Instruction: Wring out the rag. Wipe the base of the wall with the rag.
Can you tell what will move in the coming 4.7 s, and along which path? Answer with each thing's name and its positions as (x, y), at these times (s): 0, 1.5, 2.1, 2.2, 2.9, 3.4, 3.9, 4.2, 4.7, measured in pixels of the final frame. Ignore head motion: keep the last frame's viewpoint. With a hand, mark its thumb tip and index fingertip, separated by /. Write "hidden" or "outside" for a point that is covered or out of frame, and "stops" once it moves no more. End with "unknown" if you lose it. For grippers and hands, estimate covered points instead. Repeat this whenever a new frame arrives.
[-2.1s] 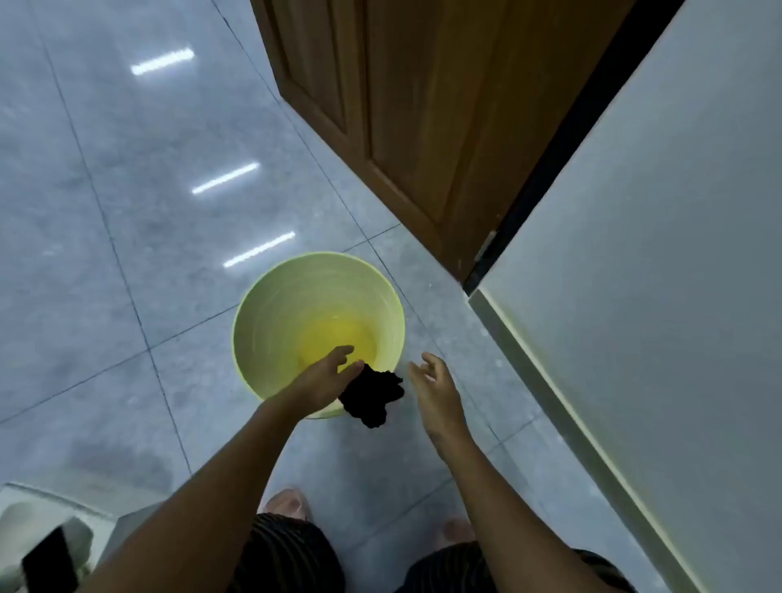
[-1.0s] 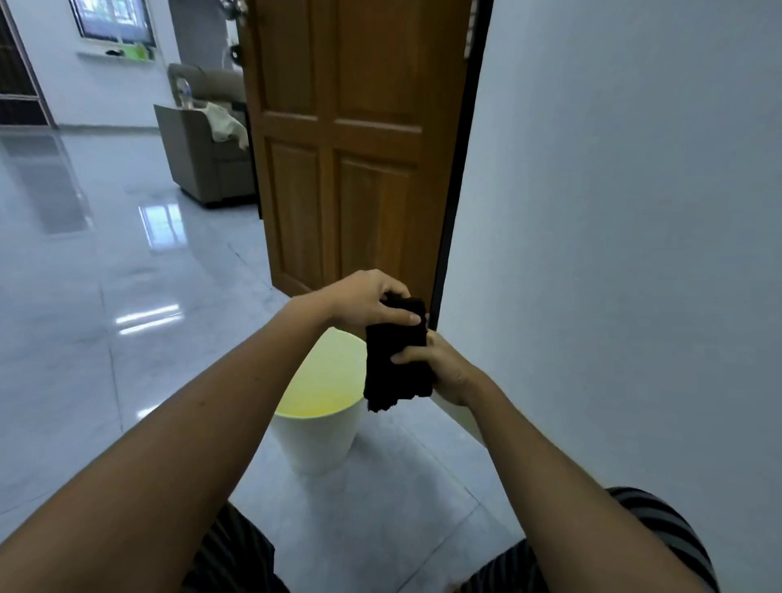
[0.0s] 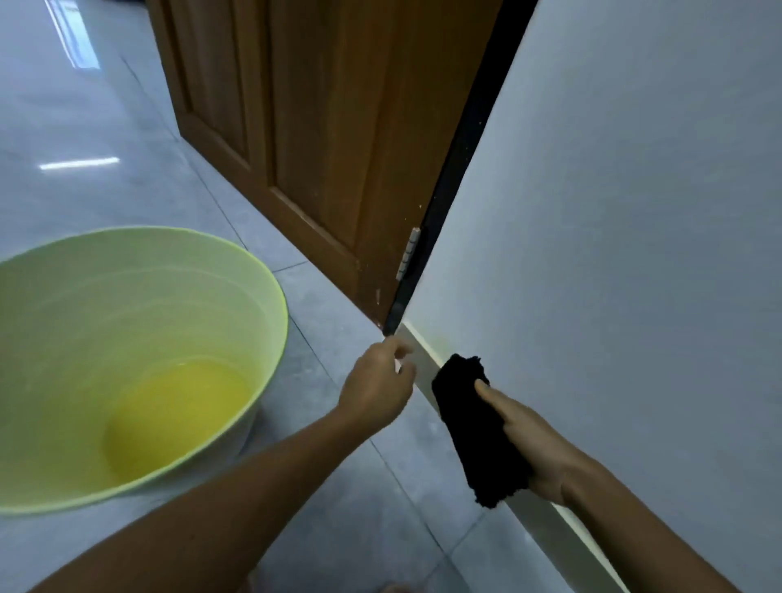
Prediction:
black rag: (479, 430) (435, 372) (424, 352) (441, 383) (478, 426) (460, 401) (479, 409) (497, 461) (507, 456)
left hand: (414, 359)/(412, 346) (370, 457)/(359, 397) (370, 457)/(359, 397) (370, 457)/(359, 397) (368, 456)/(359, 396) (391, 475)/(395, 428) (392, 480)/(394, 428) (400, 487)/(393, 428) (434, 538)/(434, 468)
right hand: (468, 384)/(446, 413) (428, 390)/(428, 387) (407, 371)/(410, 366) (429, 397)/(429, 389) (476, 433)/(474, 439) (451, 414)/(448, 415) (466, 423)/(462, 423) (486, 465)/(480, 461) (495, 476)/(489, 469)

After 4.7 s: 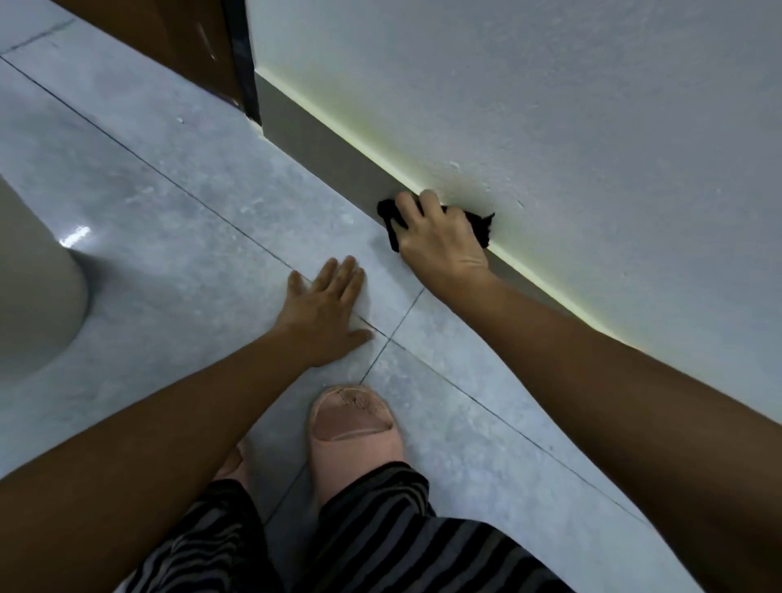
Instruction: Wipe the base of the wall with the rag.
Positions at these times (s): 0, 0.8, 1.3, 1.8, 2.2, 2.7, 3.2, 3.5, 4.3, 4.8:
black rag: (436, 221) (479, 269) (484, 246) (575, 319) (533, 298) (537, 284) (629, 355) (575, 318) (582, 339) (616, 347)
left hand: (372, 326)/(358, 262) (372, 327)/(358, 261) (415, 346)/(400, 278) (417, 350)/(402, 278) (417, 349)/(404, 275) (428, 342)/(405, 278) (489, 390)/(490, 324) (487, 411)/(492, 332) (487, 429)/(489, 337) (485, 432)/(487, 337)
right hand: (425, 247)/(418, 243) (469, 284)/(455, 277) (471, 261)/(456, 257) (572, 331)/(542, 317) (527, 319)/(507, 313) (527, 298)/(503, 294) (625, 371)/(599, 364) (572, 342)/(544, 330) (576, 348)/(563, 348) (604, 354)/(582, 345)

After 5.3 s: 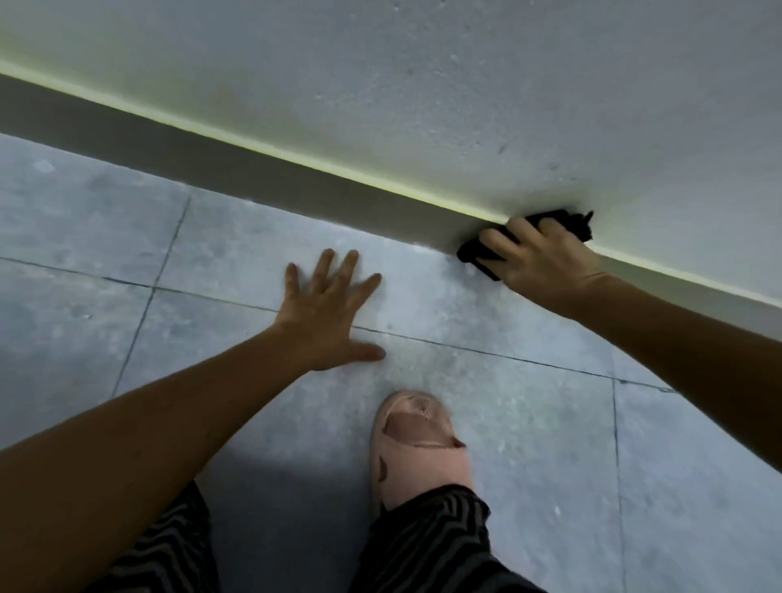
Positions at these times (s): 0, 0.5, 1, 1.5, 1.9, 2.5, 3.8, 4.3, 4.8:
black rag: (525, 238) (503, 245) (440, 216) (577, 265) (491, 243) (565, 313) (574, 284) (586, 292) (601, 289)
left hand: (387, 346)/(376, 265) (382, 358)/(374, 270) (380, 359)/(372, 272) (378, 360)/(371, 272) (393, 358)/(371, 272) (436, 366)/(448, 287) stops
right hand: (524, 252)/(506, 258) (500, 262)/(498, 272) (433, 232)/(418, 230) (574, 272)/(555, 280) (483, 258)/(462, 258) (575, 307)/(600, 280) (576, 284)/(583, 270) (593, 294)/(596, 279) (614, 289)/(609, 274)

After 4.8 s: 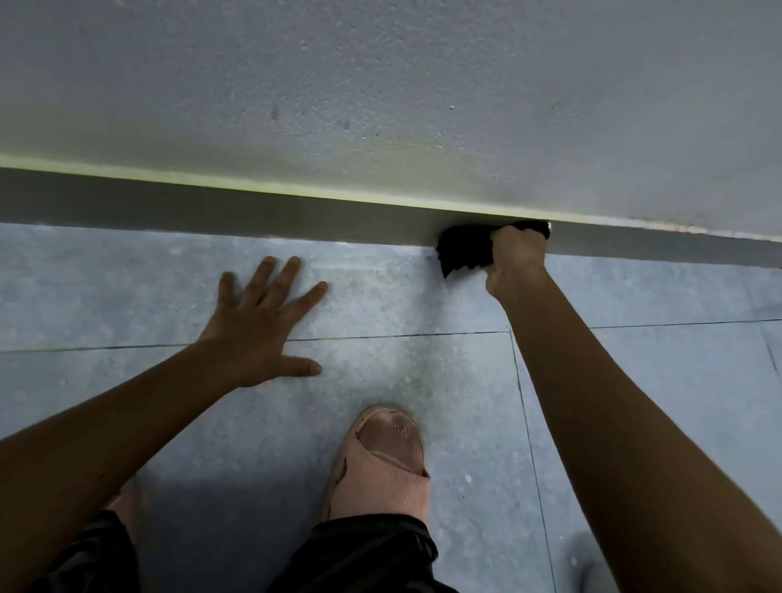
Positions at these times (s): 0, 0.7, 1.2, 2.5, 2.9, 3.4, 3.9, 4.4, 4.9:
black rag: (486, 245) (469, 270) (439, 258) (421, 263) (470, 266) (475, 266) (420, 266) (462, 267) (469, 274)
left hand: (322, 366)/(315, 273) (322, 362)/(313, 270) (323, 364)/(319, 271) (321, 358)/(315, 270) (323, 360)/(315, 271) (312, 362)/(274, 267) (309, 363)/(273, 269) (286, 359)/(244, 260) (236, 349)/(192, 261)
right hand: (497, 242)/(492, 227) (482, 258)/(476, 252) (457, 283)/(424, 256) (380, 280)/(411, 247) (416, 255)/(455, 250) (452, 258)/(468, 260) (377, 254)/(450, 244) (432, 239)/(493, 243) (453, 249)/(503, 249)

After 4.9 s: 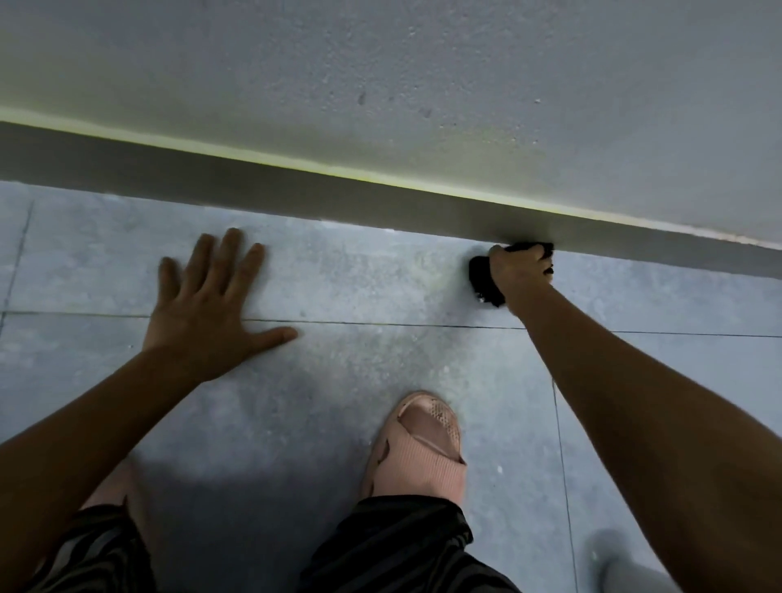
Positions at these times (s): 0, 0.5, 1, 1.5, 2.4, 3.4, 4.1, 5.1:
black rag: (508, 271) (439, 257) (359, 256) (447, 265) (428, 253) (222, 226) (158, 227) (177, 231)
left hand: (297, 327)/(256, 242) (300, 329)/(260, 239) (303, 329)/(266, 238) (234, 302)/(174, 236) (231, 302)/(171, 226) (129, 287)/(47, 217) (46, 302)/outside (11, 305)/outside
right hand: (496, 247)/(543, 249) (422, 280)/(434, 237) (346, 279)/(334, 238) (432, 286)/(429, 235) (425, 280)/(410, 233) (270, 256)/(194, 210) (217, 254)/(131, 228) (153, 268)/(147, 220)

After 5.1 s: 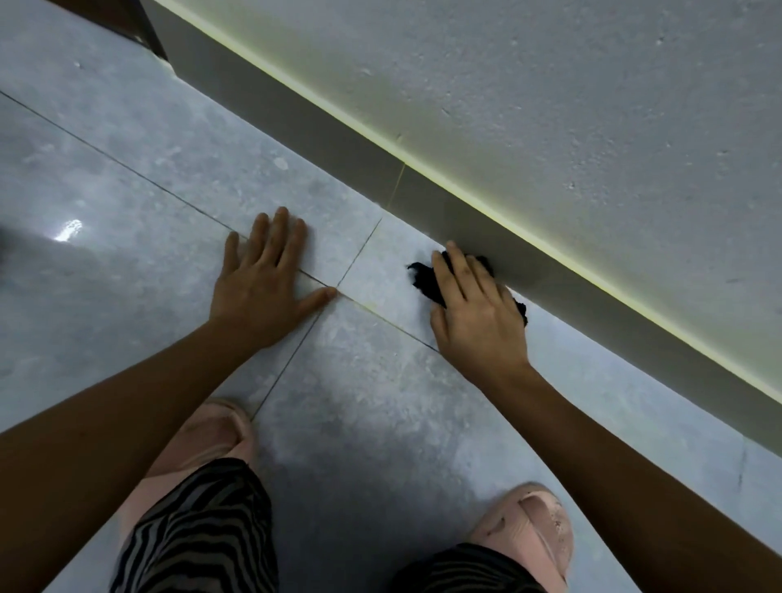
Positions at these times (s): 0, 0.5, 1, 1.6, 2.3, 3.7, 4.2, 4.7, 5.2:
black rag: (462, 285) (422, 260) (363, 222) (348, 213) (331, 203) (211, 132) (163, 173) (136, 100) (334, 210)
left hand: (334, 288)/(298, 215) (317, 285)/(283, 213) (311, 290)/(251, 207) (286, 315)/(257, 211) (294, 300)/(252, 216) (125, 209)/(53, 157) (153, 244)/(68, 178) (159, 247)/(67, 174) (203, 252)/(151, 190)
right hand: (433, 306)/(439, 265) (404, 293)/(410, 245) (348, 262)/(347, 208) (329, 249)/(335, 201) (319, 236)/(319, 187) (215, 162)/(197, 117) (177, 208)/(127, 166) (169, 123)/(122, 83) (359, 247)/(338, 203)

